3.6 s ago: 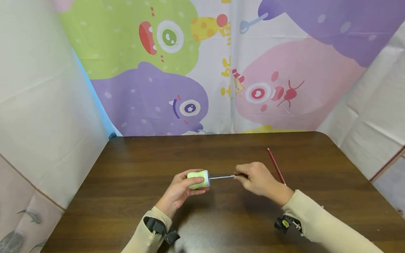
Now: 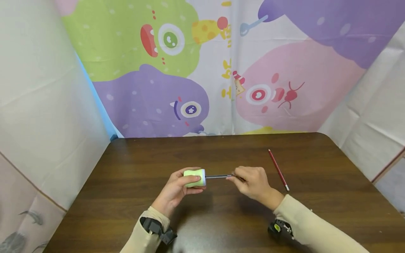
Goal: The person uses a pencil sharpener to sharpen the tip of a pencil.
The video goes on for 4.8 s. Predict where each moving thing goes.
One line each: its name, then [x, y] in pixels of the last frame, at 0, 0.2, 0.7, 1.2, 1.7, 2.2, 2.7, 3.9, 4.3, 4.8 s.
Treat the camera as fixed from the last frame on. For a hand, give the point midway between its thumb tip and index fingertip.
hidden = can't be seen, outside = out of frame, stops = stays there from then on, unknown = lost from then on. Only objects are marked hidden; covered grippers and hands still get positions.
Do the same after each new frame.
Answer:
green pencil sharpener: [195, 178] [193, 178] [196, 179] [197, 179] [200, 182] [195, 178] [197, 180] [198, 179] [202, 183] [199, 180]
black pencil: [225, 176] [224, 178] [227, 179] [228, 179] [230, 187] [227, 177] [228, 181] [228, 179] [232, 186] [230, 178]
left hand: [198, 172] [199, 172] [201, 173] [201, 173] [203, 176] [199, 172] [201, 174] [202, 172] [206, 176] [202, 173]
right hand: [228, 176] [229, 177] [230, 178] [231, 177] [234, 183] [231, 174] [232, 180] [233, 178] [237, 184] [234, 175]

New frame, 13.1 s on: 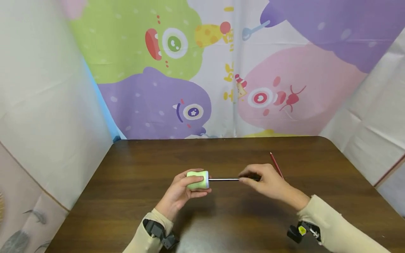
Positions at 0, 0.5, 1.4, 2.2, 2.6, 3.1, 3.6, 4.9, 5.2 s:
green pencil sharpener: [198, 180] [197, 179] [199, 179] [199, 182] [200, 183] [200, 181] [201, 184] [202, 184] [205, 186]
black pencil: [230, 180] [228, 178] [230, 177] [229, 184] [232, 187] [231, 180] [232, 186] [232, 185] [236, 191]
left hand: [202, 172] [201, 171] [203, 172] [203, 174] [204, 176] [203, 173] [205, 176] [208, 177] [209, 179]
right hand: [234, 176] [232, 177] [232, 175] [232, 181] [233, 183] [235, 178] [236, 182] [237, 181] [238, 188]

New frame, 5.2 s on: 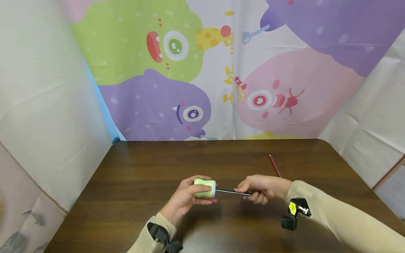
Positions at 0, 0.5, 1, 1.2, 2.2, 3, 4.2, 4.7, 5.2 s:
black pencil: [235, 193] [231, 182] [231, 185] [234, 189] [233, 184] [233, 190] [229, 184] [231, 183] [234, 184]
left hand: [209, 181] [204, 175] [205, 176] stops
right hand: [237, 189] [234, 179] [234, 183] [237, 185] [239, 184] [237, 187] [233, 180] stops

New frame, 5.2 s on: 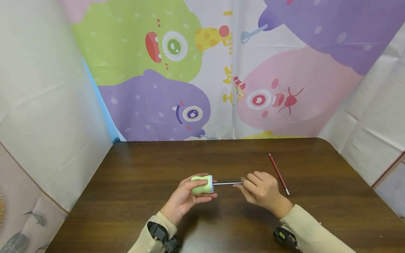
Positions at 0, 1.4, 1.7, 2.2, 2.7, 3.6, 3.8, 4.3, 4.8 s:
black pencil: [234, 183] [233, 182] [231, 183] [234, 191] [232, 181] [234, 196] [235, 190] [231, 183] [233, 186]
right hand: [236, 179] [236, 180] [233, 182] [235, 188] [235, 179] [235, 193] [235, 188] [235, 179] [236, 184]

